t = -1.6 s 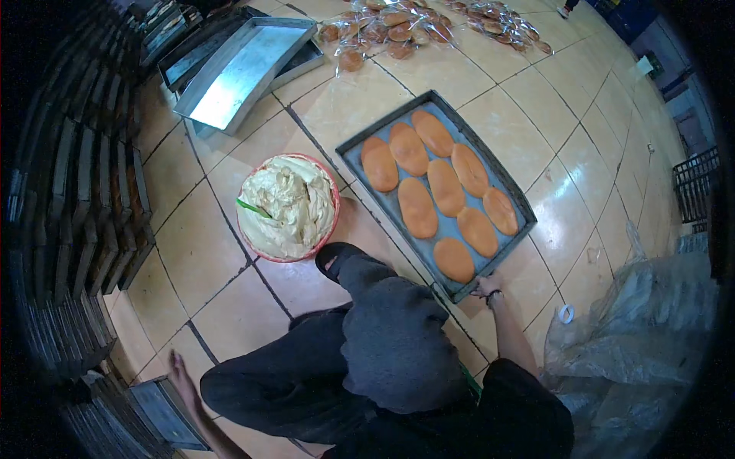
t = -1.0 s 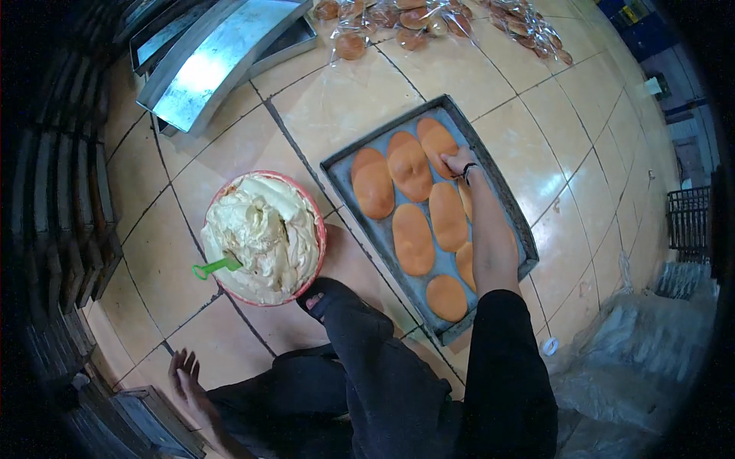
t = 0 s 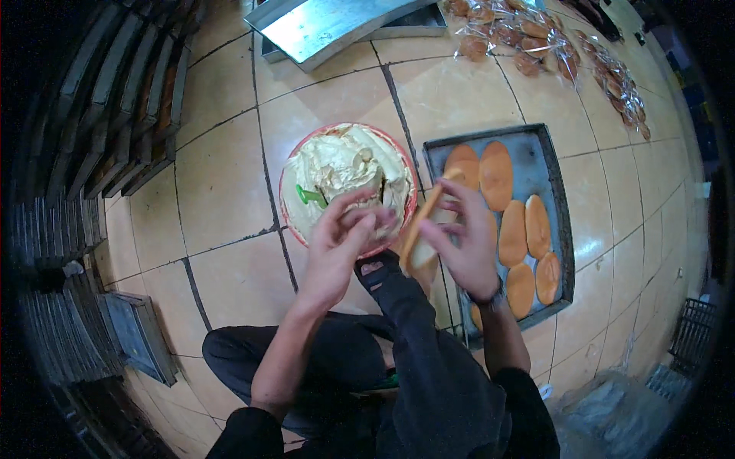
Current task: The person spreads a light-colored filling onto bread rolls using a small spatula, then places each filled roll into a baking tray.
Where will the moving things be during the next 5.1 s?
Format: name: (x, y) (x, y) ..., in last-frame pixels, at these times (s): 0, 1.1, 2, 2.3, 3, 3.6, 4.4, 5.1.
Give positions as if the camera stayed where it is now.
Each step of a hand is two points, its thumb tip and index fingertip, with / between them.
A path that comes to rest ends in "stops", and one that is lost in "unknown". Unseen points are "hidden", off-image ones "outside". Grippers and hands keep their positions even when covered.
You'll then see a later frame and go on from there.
green spatula: (310, 196) (310, 196) (381, 245) (417, 226) (415, 233) (335, 322) (375, 192) (369, 215)
oval bread roll: (427, 220) (422, 268) (240, 293) (235, 296) (272, 292) (259, 277) (231, 271) (298, 307)
left hand: (381, 224)/(381, 201) (394, 273)/(395, 256) (222, 304)/(225, 279) (215, 306)/(223, 283) (247, 303)/(262, 277) (227, 292)/(250, 263) (228, 292)/(233, 286) (257, 356)/(240, 275)
right hand: (431, 222)/(437, 204) (437, 285)/(431, 272) (426, 257)/(412, 236) (434, 266)/(425, 250) (433, 262)/(431, 241) (406, 298)/(373, 297) (406, 190)/(405, 184) (352, 328)/(340, 279)

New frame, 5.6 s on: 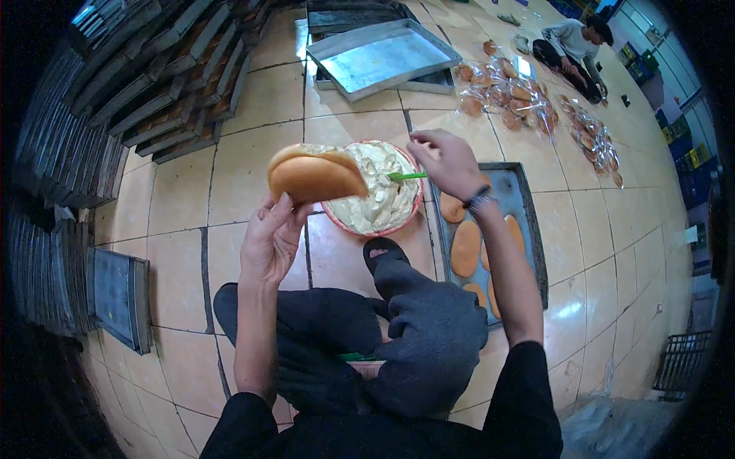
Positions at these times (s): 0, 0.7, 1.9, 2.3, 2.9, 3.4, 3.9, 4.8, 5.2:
green spatula: (407, 177) (428, 161) (370, 184) (416, 171) (406, 174) (388, 177) (386, 154) (369, 190) (418, 216)
oval bread roll: (317, 176) (337, 191) (349, 227) (350, 223) (317, 222) (351, 191) (335, 175) (327, 171) (331, 177)
left hand: (273, 200)/(293, 184) (313, 212)/(339, 178) (353, 224)/(351, 215) (320, 226)/(333, 216) (282, 227)/(305, 214) (305, 198)/(343, 177) (319, 164)/(333, 150) (342, 178)/(319, 147) (306, 166)/(322, 157)
right hand: (414, 146)/(410, 138) (461, 205)/(445, 210) (369, 221)/(368, 224) (421, 189)/(417, 194) (415, 182)/(418, 186) (436, 193)/(416, 168) (464, 177)/(431, 149) (425, 219)/(408, 198) (435, 246)/(431, 223)

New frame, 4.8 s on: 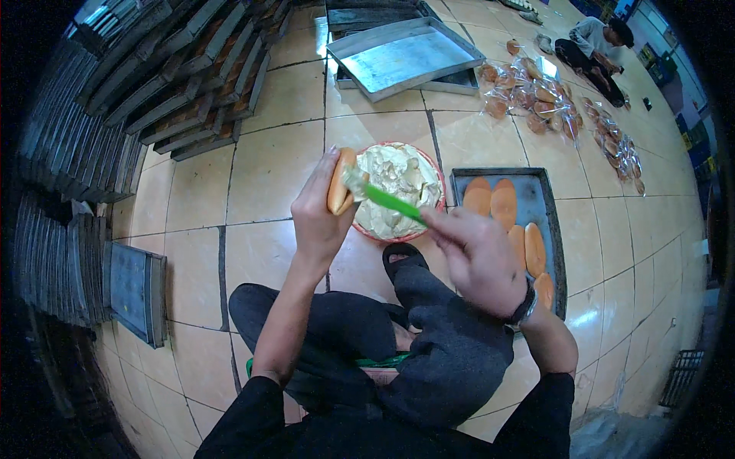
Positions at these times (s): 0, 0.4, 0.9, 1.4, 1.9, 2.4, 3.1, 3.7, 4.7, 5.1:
green spatula: (387, 200) (439, 220) (457, 204) (549, 199) (562, 189) (521, 198) (589, 198) (560, 182) (469, 146) (446, 187)
oval bread roll: (342, 181) (348, 185) (426, 192) (523, 185) (544, 184) stops
oval bread roll: (477, 196) (477, 196) (477, 196) (477, 196) (477, 196) (477, 196) (524, 202) (459, 196) (319, 220) (332, 242)
oval bread roll: (503, 203) (503, 203) (503, 203) (503, 203) (503, 203) (503, 203) (538, 214) (534, 244) stops
left hand: (359, 185)/(336, 152) (322, 172)/(339, 161) (411, 180)/(418, 178) (506, 205)/(501, 184) (431, 267)/(425, 243) (395, 268)/(391, 252) (498, 200)/(488, 181) (464, 223)/(477, 218) (296, 224)/(318, 208) (309, 241)/(326, 216)
right hand: (445, 233)/(428, 210) (456, 253)/(452, 229) (490, 234)/(485, 213) (499, 216)/(522, 208) (536, 197)/(549, 202) (515, 200)/(512, 211) (565, 199)/(550, 195) (534, 206)/(516, 203) (471, 178)/(468, 178) (456, 195)/(460, 195)

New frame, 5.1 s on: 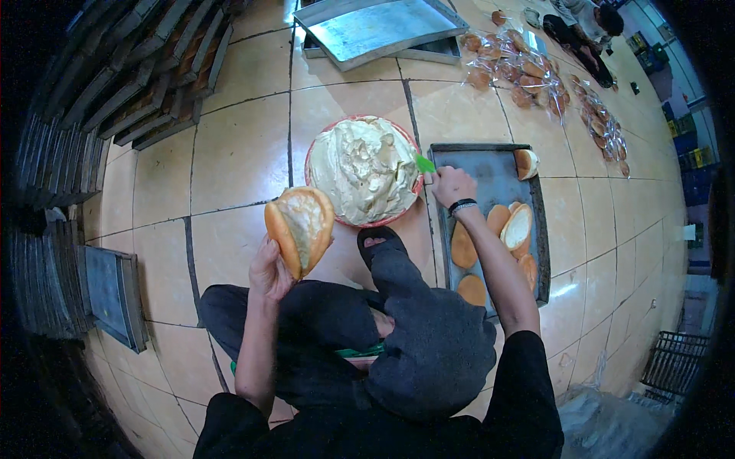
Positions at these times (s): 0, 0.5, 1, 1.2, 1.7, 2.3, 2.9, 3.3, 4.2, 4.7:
green spatula: (425, 165) (410, 151) (423, 152) (378, 163) (364, 155) (378, 188) (425, 222) (424, 159) (495, 169) (536, 169)
oval bread roll: (301, 231) (341, 212) (339, 186) (329, 178) (323, 176) (331, 160) (319, 163) (357, 173) (448, 179) (523, 166)
left hand: (272, 242)/(291, 208) (295, 214)/(321, 194) (311, 181)/(332, 163) (312, 164)/(329, 149) (296, 169)/(311, 147) (349, 181)/(327, 132) (291, 151)/(312, 139) (348, 162)/(356, 151) (415, 208)/(408, 169) (240, 234)/(228, 215)
right hand: (435, 174)/(440, 173) (419, 176)/(413, 172) (485, 174)/(459, 146) (454, 189)/(422, 161) (427, 202)/(405, 161) (412, 230)/(399, 204) (439, 253)/(440, 229) (467, 193)/(459, 170) (428, 213)/(465, 197) (506, 175)/(524, 180)

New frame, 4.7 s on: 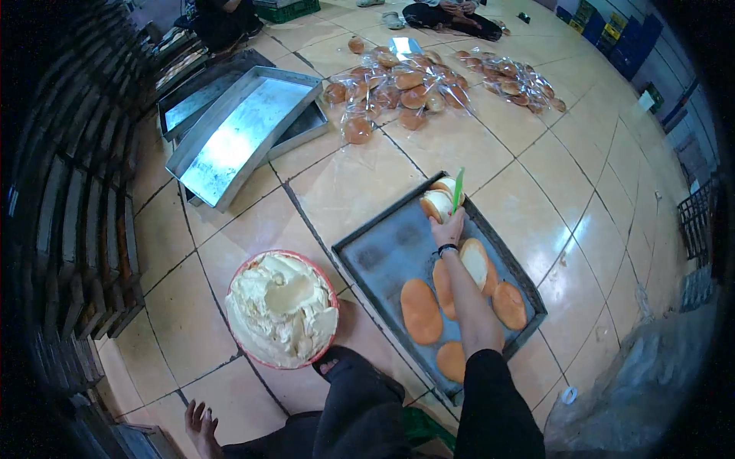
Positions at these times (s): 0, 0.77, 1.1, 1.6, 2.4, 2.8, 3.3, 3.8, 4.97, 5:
green spatula: (458, 189) (478, 239) (427, 273) (239, 340) (336, 297) (298, 292) (228, 390) (194, 398) (272, 375) (268, 381)
oval bread roll: (473, 264) (475, 264) (366, 345) outside (200, 438) (211, 415) outside (156, 453) (199, 429) (200, 424)
left hand: (206, 416)/(192, 401) (222, 409)/(202, 390) (285, 393)/(267, 355) (189, 432)/(180, 391) (202, 440)/(202, 412) (207, 426)/(210, 401) (184, 433)/(198, 391) (174, 414)/(171, 383) (253, 383)/(207, 361) (250, 378)/(207, 358)
right hand: (430, 217)/(452, 210) (460, 271)/(480, 265) (387, 326)/(407, 315) (236, 398)/(236, 375) (349, 299)/(357, 294) (313, 302)/(318, 308) (282, 374)/(223, 386) (270, 405)/(204, 400) (311, 401)/(295, 383) (309, 405)/(292, 385)

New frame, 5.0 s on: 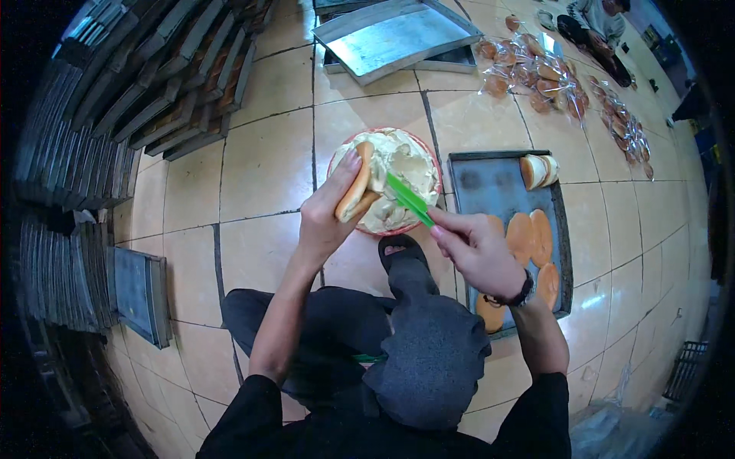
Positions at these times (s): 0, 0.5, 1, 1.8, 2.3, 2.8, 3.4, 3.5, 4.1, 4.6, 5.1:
green spatula: (408, 197) (437, 208) (413, 212) (536, 186) (528, 180) (527, 219) (570, 229) (605, 237) (662, 312) (576, 180) (537, 146)
oval bread roll: (358, 184) (337, 185) (389, 186) (530, 168) (523, 162) (524, 174) (524, 174) (524, 174) (524, 174) hidden hidden
oval bread roll: (523, 293) (523, 293) (523, 293) (523, 293) (523, 293) (523, 293) (524, 277) (529, 255) (508, 172) (497, 210) (425, 216)
oval bread roll: (520, 238) (520, 238) (520, 238) (520, 238) (520, 238) (509, 241) (537, 237) (565, 238) (614, 312) hidden hidden
left hand: (372, 199)/(354, 157) (316, 175)/(324, 164) (366, 175)/(374, 168) (402, 236)/(394, 203) (359, 264)/(351, 235) (381, 269)/(377, 244) (382, 252)/(380, 232) (433, 236)/(434, 235) (467, 175)/(471, 161) (475, 186)/(471, 159) (385, 176)/(400, 158)
right hand: (436, 231)/(423, 212) (448, 240)/(445, 220) (454, 235)/(445, 213) (508, 180)/(525, 187) (503, 179)/(518, 189) (520, 235)/(529, 238) (558, 231)/(548, 231) (588, 235)/(575, 231) (639, 299)/(625, 304) (518, 206)/(513, 181) (491, 187)/(471, 164)

